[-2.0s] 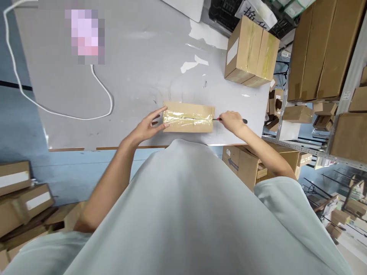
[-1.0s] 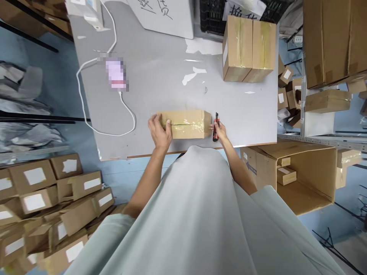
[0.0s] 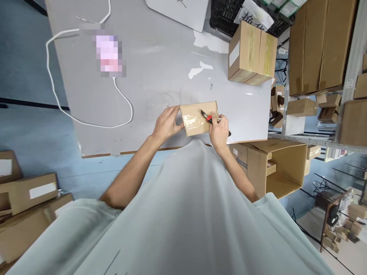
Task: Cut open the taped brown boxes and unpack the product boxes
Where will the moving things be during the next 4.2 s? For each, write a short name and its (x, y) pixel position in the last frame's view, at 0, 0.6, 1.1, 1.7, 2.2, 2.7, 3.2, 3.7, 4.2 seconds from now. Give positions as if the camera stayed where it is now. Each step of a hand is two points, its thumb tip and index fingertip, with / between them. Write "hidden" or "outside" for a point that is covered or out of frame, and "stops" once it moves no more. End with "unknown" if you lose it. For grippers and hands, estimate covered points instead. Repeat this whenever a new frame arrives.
red and black utility knife: (213, 122) (207, 127) (191, 128) (187, 125) (188, 131) (187, 127) (185, 124) (188, 131) (190, 138)
left hand: (186, 123)/(185, 106) (183, 111)/(185, 104) stops
right hand: (212, 124)/(212, 111) (204, 127)/(205, 118) (189, 129)/(190, 118) (192, 130)/(191, 119) (189, 134)/(192, 125) (188, 131)/(189, 123) (188, 130)/(188, 122) unknown

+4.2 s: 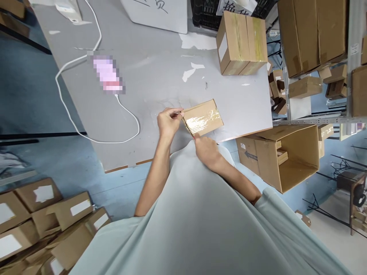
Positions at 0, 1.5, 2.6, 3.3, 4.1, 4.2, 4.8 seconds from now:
red and black utility knife: (194, 137) (220, 113) (219, 115) (223, 122) (222, 117) (224, 120) (228, 131)
left hand: (182, 114)/(183, 110) (218, 123)/(215, 110) (218, 123)/(217, 112) (221, 127)/(218, 115) (219, 126)/(218, 115) (219, 127)/(218, 115) (214, 129)/(209, 112)
right hand: (203, 141)/(198, 138) (221, 121)/(220, 109) (220, 122)/(221, 111) (224, 128)/(224, 122) (223, 126)/(224, 116) (224, 127)/(225, 118) (226, 131)/(222, 128)

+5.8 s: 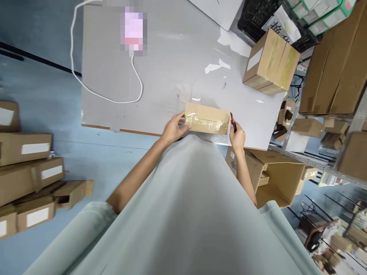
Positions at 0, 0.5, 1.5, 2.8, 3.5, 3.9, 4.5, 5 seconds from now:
small taped brown cardboard box: (206, 119) (207, 118) (206, 117) (204, 117) (203, 118) (203, 117) (204, 118) (195, 117)
red and black utility knife: (234, 125) (202, 123) (225, 122) (241, 124) (248, 128) (239, 128) (243, 128) (224, 129)
left hand: (191, 127)/(188, 111) (192, 127)/(191, 106) (192, 126)/(190, 104) (198, 112)/(185, 103) (196, 113)/(187, 105) (195, 114)/(187, 105) (195, 114)/(187, 105) (176, 108)/(168, 101)
right hand: (233, 125)/(231, 123) (196, 123)/(201, 123) (216, 122)/(216, 123) (233, 124)/(233, 124) (244, 126)/(241, 127) (236, 125)/(231, 127) (236, 126)/(237, 128) (218, 121)/(219, 129)

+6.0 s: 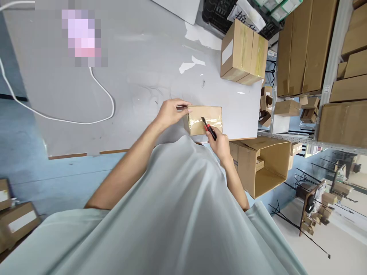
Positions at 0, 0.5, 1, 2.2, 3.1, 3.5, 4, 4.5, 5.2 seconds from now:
red and black utility knife: (210, 131) (195, 127) (190, 123) (227, 131) (223, 120) (223, 128) (222, 126) (223, 130) (222, 125)
left hand: (193, 111)/(192, 105) (190, 110)/(192, 106) (188, 109)/(191, 106) (216, 126)/(220, 119) (216, 131)/(221, 119) (218, 133)/(221, 120) (219, 134)/(221, 119) (216, 133)/(220, 118) (216, 132)/(218, 116)
right hand: (209, 131)/(206, 127) (194, 130)/(195, 127) (193, 131)/(191, 131) (226, 132)/(224, 129) (224, 127)/(220, 126) (224, 132)/(222, 131) stops

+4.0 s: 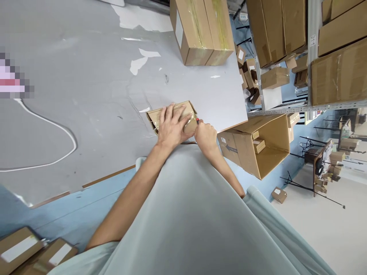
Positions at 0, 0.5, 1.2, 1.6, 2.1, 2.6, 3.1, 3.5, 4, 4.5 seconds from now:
small taped brown cardboard box: (173, 120) (172, 120) (172, 118) (159, 125) (142, 133) (156, 122) (157, 124) (156, 127) (155, 119) (156, 122)
red and black utility knife: (198, 121) (200, 126) (199, 120) (204, 118) (179, 124) (204, 111) hidden hidden hidden (205, 117)
left hand: (198, 132)/(195, 114) (195, 131)/(194, 113) (195, 130)/(191, 112) (169, 133)/(150, 112) (111, 149)/(114, 144) (118, 130)/(118, 125) (150, 141)/(150, 128) (149, 143)/(157, 145) (165, 145)/(162, 144) (160, 143)/(165, 134)
right hand: (201, 128)/(200, 126) (201, 130)/(200, 129) (202, 128)/(200, 128) (199, 112)/(199, 117) (171, 120)/(174, 125) (201, 113)/(201, 113) (182, 113)/(177, 105) (177, 116)/(167, 110) (171, 98)/(171, 83) (169, 114)/(165, 99)

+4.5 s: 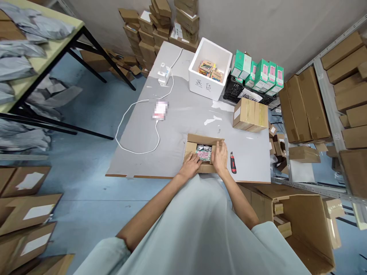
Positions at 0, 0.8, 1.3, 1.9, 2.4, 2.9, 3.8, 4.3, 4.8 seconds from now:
small taped brown cardboard box: (204, 154) (200, 155) (203, 156) (203, 158) (203, 158) (206, 155) (241, 171) stops
green product box with pink picture: (204, 155) (204, 155) (204, 155) (201, 157) (205, 157) (192, 148) (208, 126) (220, 131) (215, 151)
clear plastic packing wrap: hidden (205, 152) (209, 155) (214, 159) (222, 156) (210, 151) (217, 155) (217, 155) hidden
left hand: (197, 169)/(203, 164) (195, 159)/(193, 150) (203, 160)/(204, 159) (195, 158)/(196, 151) (194, 157)/(198, 152) (178, 157)/(183, 142) (197, 142)/(201, 135) (202, 139)/(212, 141) (203, 156)/(202, 131)
right hand: (214, 151)/(215, 142) (206, 162)/(205, 161) (211, 163)/(211, 155) (219, 161)/(218, 161) (221, 159)/(222, 158) (215, 154)/(215, 152) (233, 121)/(235, 111) (244, 119)/(243, 113) (218, 139)/(210, 144)

